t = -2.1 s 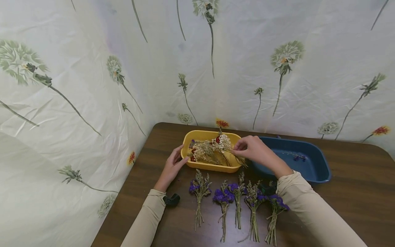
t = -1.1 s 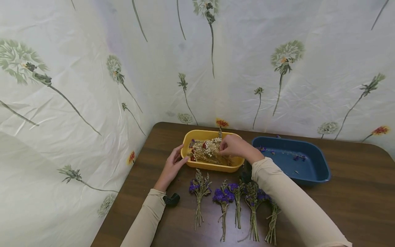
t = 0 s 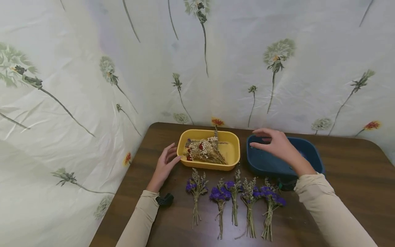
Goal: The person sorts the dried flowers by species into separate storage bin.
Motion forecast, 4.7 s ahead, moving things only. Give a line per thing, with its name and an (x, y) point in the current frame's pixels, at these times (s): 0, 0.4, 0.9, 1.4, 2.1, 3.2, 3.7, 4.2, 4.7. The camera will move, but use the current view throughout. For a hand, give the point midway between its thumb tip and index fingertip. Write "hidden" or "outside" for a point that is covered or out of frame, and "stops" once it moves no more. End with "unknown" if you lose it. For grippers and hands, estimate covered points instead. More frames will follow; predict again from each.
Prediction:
purple dried flower bunch: (196, 192) (196, 192) (200, 192) (200, 190) (198, 189) (201, 181) (215, 175) (231, 163) (246, 152)
left hand: (186, 149) (189, 169) (200, 195) (204, 197) (202, 194) (207, 186) (220, 179) (235, 169) (249, 159)
right hand: (256, 138) (305, 147) (315, 162) stops

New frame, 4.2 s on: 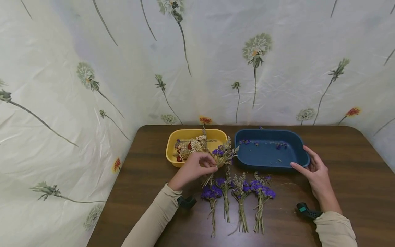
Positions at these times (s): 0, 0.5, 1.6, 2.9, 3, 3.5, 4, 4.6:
purple dried flower bunch: (220, 161) (234, 148) (257, 145) (261, 151) stops
left hand: (224, 166) (238, 155) (260, 148) (262, 146) (260, 144) (246, 147) (230, 161) (220, 192)

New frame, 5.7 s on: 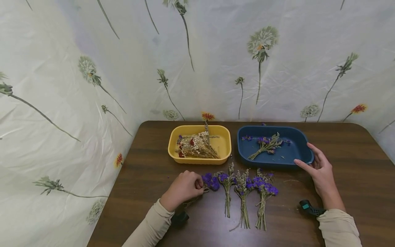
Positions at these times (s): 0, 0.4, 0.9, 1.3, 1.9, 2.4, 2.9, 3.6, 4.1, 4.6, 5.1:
purple dried flower bunch: (204, 187) (204, 186) (203, 183) (204, 181) (212, 174) (223, 163) (236, 149) (252, 140) (265, 144) (277, 150) (273, 153)
left hand: (210, 187) (208, 186) (206, 184) (207, 183) (216, 177) (227, 167) (239, 154) (255, 144) (267, 146) (277, 152) (272, 152)

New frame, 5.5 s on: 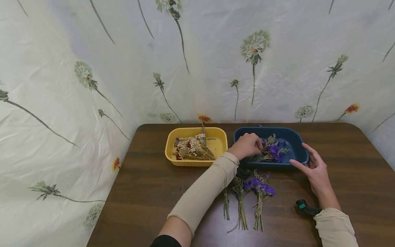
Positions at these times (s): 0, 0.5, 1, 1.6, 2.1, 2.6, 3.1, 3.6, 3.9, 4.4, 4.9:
slim purple dried flower bunch: (225, 191) (225, 191) (225, 191) (225, 191) (226, 186) (221, 183) (218, 183) (219, 181) (220, 177) (221, 174) (232, 162)
left hand: (267, 150) (258, 145) (244, 152) (232, 177) (231, 187) (224, 183) (224, 185) (223, 183) (223, 180) (225, 178) (234, 167)

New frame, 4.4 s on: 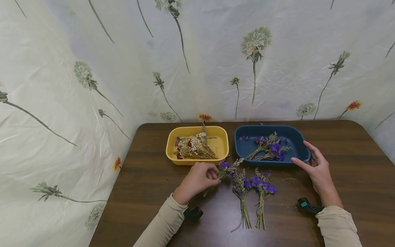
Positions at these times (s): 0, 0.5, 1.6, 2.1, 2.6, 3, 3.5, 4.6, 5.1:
slim purple dried flower bunch: (222, 174) (233, 161) (260, 141) (270, 145) (272, 152) (269, 153) stops
left hand: (227, 176) (235, 166) (261, 144) (272, 149) (273, 155) (272, 154) (265, 150) (249, 196) (237, 191)

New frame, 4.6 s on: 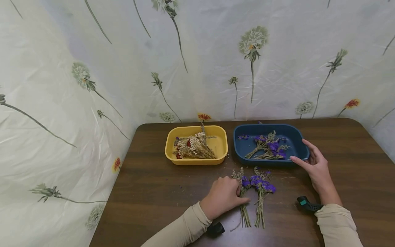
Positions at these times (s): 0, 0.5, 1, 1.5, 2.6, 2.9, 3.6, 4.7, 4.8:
purple dried flower bunch: (241, 191) (238, 187) (236, 186) (237, 183) (244, 159) (249, 152) (260, 143) (267, 145) (267, 145)
left hand: (248, 195) (237, 191) (234, 189) (235, 186) (243, 164) (248, 155) (259, 145) (267, 150) (267, 150)

